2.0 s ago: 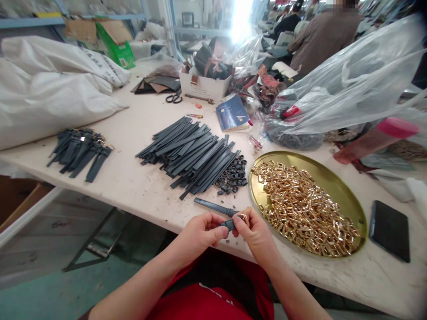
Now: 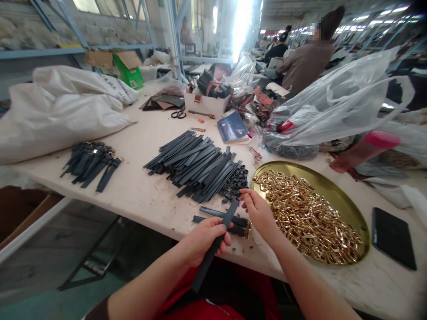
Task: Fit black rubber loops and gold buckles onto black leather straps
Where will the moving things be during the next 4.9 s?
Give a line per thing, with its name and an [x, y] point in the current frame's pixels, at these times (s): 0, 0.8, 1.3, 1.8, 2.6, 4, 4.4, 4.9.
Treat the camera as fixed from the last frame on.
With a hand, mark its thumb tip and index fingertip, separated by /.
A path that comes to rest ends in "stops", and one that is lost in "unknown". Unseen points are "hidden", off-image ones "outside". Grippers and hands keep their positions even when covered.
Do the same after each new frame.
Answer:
black leather strap: [216, 244] [229, 213] [232, 223] [234, 227] [231, 222] [224, 224] [230, 228] [228, 230]
small black rubber loop: [240, 196] [247, 197] [252, 214] [245, 214] [235, 223] hidden hidden hidden
left hand: [229, 228]/[233, 227] [229, 215]/[231, 223] [231, 227]/[233, 236] [232, 229]/[233, 242] [232, 223]/[230, 210] [229, 223]/[232, 234] [238, 230]/[238, 233] [237, 231]/[236, 233]
right hand: [241, 197]/[236, 194] [251, 191]/[249, 198] [256, 202]/[248, 202] [251, 207]/[248, 210] [238, 221]/[240, 206] [237, 219]/[238, 218] [242, 225]/[236, 218] [240, 226]/[239, 228]

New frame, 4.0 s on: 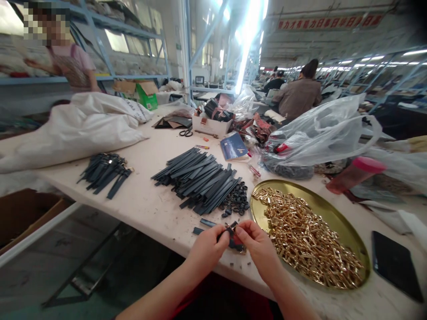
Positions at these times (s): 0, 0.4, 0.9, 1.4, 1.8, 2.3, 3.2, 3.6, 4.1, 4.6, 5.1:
black leather strap: [223, 233] [229, 237] [226, 239] [228, 241] [229, 245] [233, 236] [229, 235] [229, 244] [227, 243] [231, 243] [236, 256]
gold buckle: [231, 228] [236, 233] [233, 234] [232, 239] [232, 242] hidden hidden [233, 246] [237, 244] [249, 234] hidden
left hand: [228, 233]/[230, 244] [235, 239]/[236, 243] [235, 240]/[234, 243] [236, 245]/[233, 251] [235, 247]/[231, 256] [235, 239]/[234, 236] [232, 235]/[229, 243] [232, 247]/[236, 240] [232, 246]/[227, 242] [234, 246]/[236, 246] [237, 260]/[240, 254]
right hand: [235, 228]/[236, 229] [239, 234]/[234, 228] [237, 235]/[237, 238] [238, 239]/[239, 243] [241, 248]/[239, 248] [247, 223]/[240, 230] [243, 225]/[236, 231] [239, 240]/[236, 242] [238, 243]/[234, 248] [240, 236]/[242, 234] [239, 251]/[237, 257]

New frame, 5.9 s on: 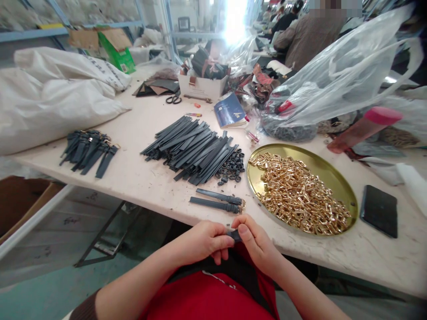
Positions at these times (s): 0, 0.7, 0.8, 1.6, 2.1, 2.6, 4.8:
black leather strap: [233, 236] [232, 230] [231, 232] [235, 240] [233, 235] [221, 239] hidden
left hand: [234, 242]/[228, 254] [232, 236]/[228, 251] [232, 235]/[226, 252] [236, 241]/[231, 260] [232, 238]/[231, 251] [232, 226]/[233, 235] [114, 157]/[109, 153]

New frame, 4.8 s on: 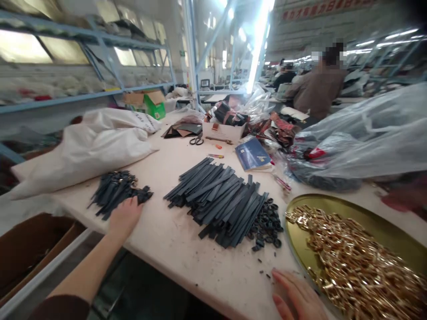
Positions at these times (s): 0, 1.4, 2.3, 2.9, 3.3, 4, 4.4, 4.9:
black leather strap: hidden [248, 219] [256, 225] outside [279, 315] outside outside outside
left hand: [144, 204]/[139, 198] [249, 212]/[247, 212] [250, 234]/[253, 229] outside/[308, 315] [293, 308]/[293, 296] [291, 307]/[291, 294] [289, 304]/[291, 294] outside/[315, 317]

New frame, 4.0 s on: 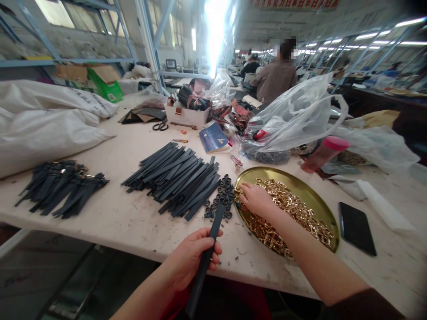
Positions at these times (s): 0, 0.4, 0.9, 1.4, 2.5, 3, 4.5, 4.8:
black leather strap: [206, 258] [208, 258] [214, 268] [211, 275] [204, 272] [207, 264] [213, 247] [218, 235]
small black rubber loop: hidden hidden hidden hidden hidden [228, 225] [217, 243] hidden
gold buckle: hidden hidden hidden hidden hidden hidden [254, 203] [235, 219]
left hand: [217, 242]/[221, 235] [217, 241]/[222, 236] [225, 251]/[233, 244] [225, 249]/[232, 251] [217, 234]/[213, 236] [221, 234]/[219, 241] [217, 247]/[216, 252] [222, 237]/[221, 245]
right hand: [242, 195]/[240, 191] [250, 208]/[248, 209] [239, 214]/[236, 212] [232, 224]/[235, 233] [243, 210]/[241, 212] [227, 229]/[229, 228] [254, 204]/[256, 206] [236, 215]/[240, 222]

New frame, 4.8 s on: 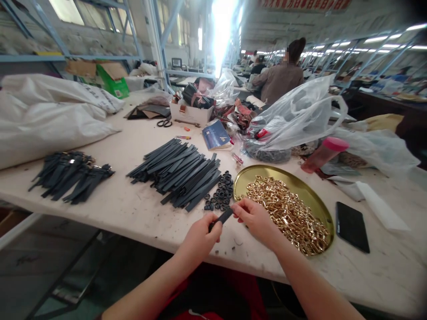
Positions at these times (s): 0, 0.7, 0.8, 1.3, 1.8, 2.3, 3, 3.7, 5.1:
black leather strap: [216, 223] [212, 229] [211, 230] [213, 238] [214, 239] [214, 243] [214, 237] [210, 222] [210, 238]
gold buckle: [233, 209] [227, 220] [227, 222] [226, 225] [217, 241] [216, 246] [212, 235] [218, 217] [226, 228]
left hand: [219, 224]/[218, 231] [213, 232]/[213, 240] [213, 234]/[212, 241] [219, 242]/[218, 248] [219, 242]/[216, 249] [218, 240]/[214, 247] [218, 240]/[212, 240] [210, 224]/[208, 231] [213, 241]/[216, 239]
right hand: [234, 205]/[237, 213] [228, 218]/[231, 224] [228, 221]/[231, 226] [224, 225]/[225, 229] [222, 234]/[219, 239] [216, 245]/[216, 240] [220, 236]/[220, 244] [225, 216]/[226, 219] [218, 232]/[222, 240]

